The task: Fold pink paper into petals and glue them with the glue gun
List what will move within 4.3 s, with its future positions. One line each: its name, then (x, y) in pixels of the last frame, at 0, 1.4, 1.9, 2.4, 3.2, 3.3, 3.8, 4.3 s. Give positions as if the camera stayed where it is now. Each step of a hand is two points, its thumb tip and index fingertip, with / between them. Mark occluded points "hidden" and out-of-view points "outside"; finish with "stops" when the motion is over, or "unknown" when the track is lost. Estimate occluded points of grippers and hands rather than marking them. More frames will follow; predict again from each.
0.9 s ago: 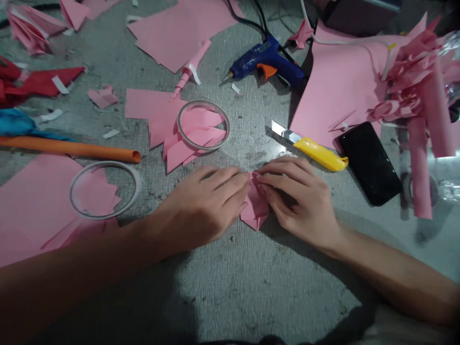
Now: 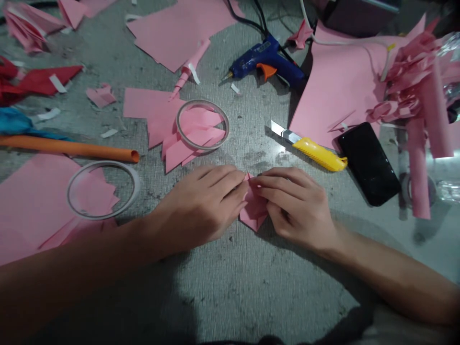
right hand: (268, 197)/(250, 196) (280, 188)/(251, 193) (278, 191)/(253, 197) (276, 192)/(252, 199) (272, 195)/(260, 206) (273, 194)/(262, 206) (274, 196)/(262, 206) (270, 196)/(259, 207)

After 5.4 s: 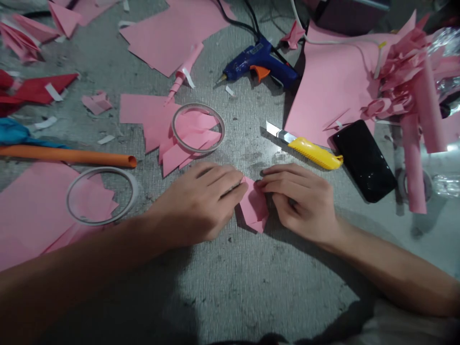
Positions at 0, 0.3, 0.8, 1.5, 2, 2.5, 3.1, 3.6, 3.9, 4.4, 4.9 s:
folded pink paper petal: (253, 203) (259, 207) (249, 187) (251, 175) (245, 177) (249, 180) (240, 186) (242, 189) (241, 194) (240, 186) (240, 188)
left hand: (234, 198)/(246, 186) (236, 198)/(244, 195) (221, 189)/(222, 190) (241, 182)/(227, 184) (236, 184)/(241, 166) (234, 186)/(224, 186) (241, 199)/(255, 173) (242, 197)/(263, 185) (234, 200)/(265, 187) (237, 191)/(254, 185) (238, 190)/(248, 178)
right hand: (276, 190)/(259, 200) (274, 188)/(252, 196) (294, 196)/(272, 154) (273, 186)/(260, 183) (268, 184)/(262, 181) (264, 185)/(262, 181) (269, 190)/(256, 193) (269, 191)/(255, 199) (266, 187)/(252, 190) (260, 191)/(258, 190) (258, 193)/(255, 198)

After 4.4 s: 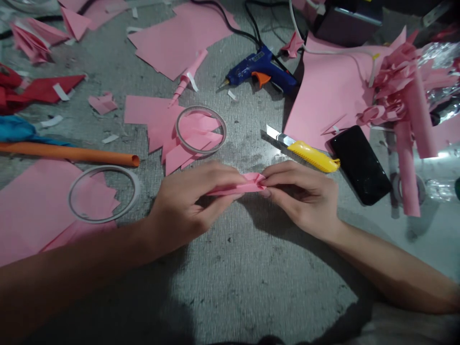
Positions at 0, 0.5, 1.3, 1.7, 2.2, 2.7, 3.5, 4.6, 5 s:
folded pink paper petal: (241, 186) (240, 188) (248, 188) (248, 190) hidden (92, 116) hidden hidden hidden
bunch of folded pink petals: (191, 141) (191, 141) (191, 141) (191, 141) (191, 141) (191, 141) (201, 141) (226, 213) (214, 221)
thin tape roll: (201, 129) (201, 129) (201, 129) (201, 129) (201, 129) (202, 129) (259, 163) (277, 159) (277, 159)
left hand: (238, 191)/(254, 185) (239, 191)/(249, 178) (235, 186)/(242, 189) (242, 191)/(242, 194) unknown
right hand: (261, 191)/(258, 190) (258, 194)/(255, 198) (263, 189)/(253, 194) (261, 196)/(256, 191) (241, 175)/(226, 164) (225, 150)/(212, 146) (263, 187)/(253, 177) (271, 211)/(258, 204) (249, 243)/(244, 217)

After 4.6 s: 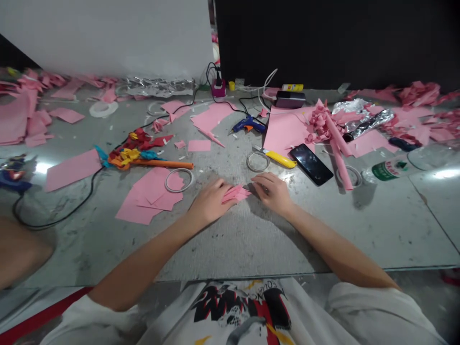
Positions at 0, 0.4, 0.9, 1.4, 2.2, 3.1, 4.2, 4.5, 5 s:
bunch of folded pink petals: (234, 195) (228, 194) (232, 175) (232, 178) (235, 180) (241, 180) (237, 179) (243, 180) (242, 180)
left hand: (236, 199)/(233, 189) (227, 197)/(230, 185) (242, 178)/(238, 175) (238, 181)/(233, 178) (240, 182)/(233, 181) (241, 183)/(241, 183) (229, 170)/(225, 175) (243, 182)/(236, 191) (238, 176)/(239, 168)
right hand: (256, 184)/(249, 182) (245, 200)/(242, 187) (235, 181)/(246, 184) (250, 178)/(260, 179) (251, 169)/(249, 176) (248, 170)/(244, 179) (243, 178)/(254, 186) (238, 179)/(247, 187) (236, 183)/(243, 186)

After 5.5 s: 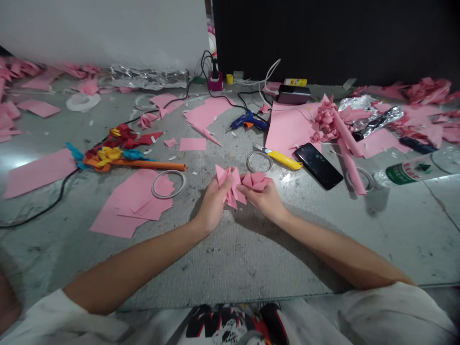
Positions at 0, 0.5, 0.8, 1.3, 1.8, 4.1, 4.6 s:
bunch of folded pink petals: (240, 184) (235, 180) (236, 184) (232, 179) hidden (216, 152) (216, 152)
thin tape roll: (259, 163) (259, 163) (259, 163) (259, 163) (257, 161) (221, 149) (221, 149)
pink paper square: (138, 193) (138, 193) (138, 193) (138, 193) hidden hidden (258, 154)
left hand: (237, 177)/(237, 170) (234, 175)/(233, 176) (249, 191)/(241, 174) (246, 181)/(238, 178) unknown
right hand: (236, 187)/(240, 189) (236, 188)/(241, 186) (234, 200)/(237, 163) (233, 204)/(233, 166) (255, 170)/(251, 170) (244, 192)/(239, 187) (268, 167)/(256, 158)

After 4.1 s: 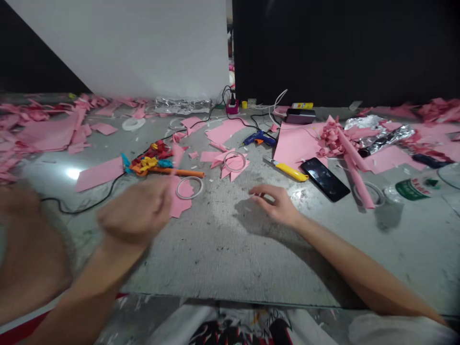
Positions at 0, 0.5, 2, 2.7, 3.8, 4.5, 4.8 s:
pink paper square: hidden (265, 165) (261, 181) (269, 184) (271, 198) (268, 193) (267, 191)
right hand: (253, 197)/(248, 193) (273, 176)/(264, 169) (273, 171)/(273, 182) (277, 185)/(260, 170) (267, 188)/(264, 198) (262, 185)/(257, 193) (261, 185)/(256, 191)

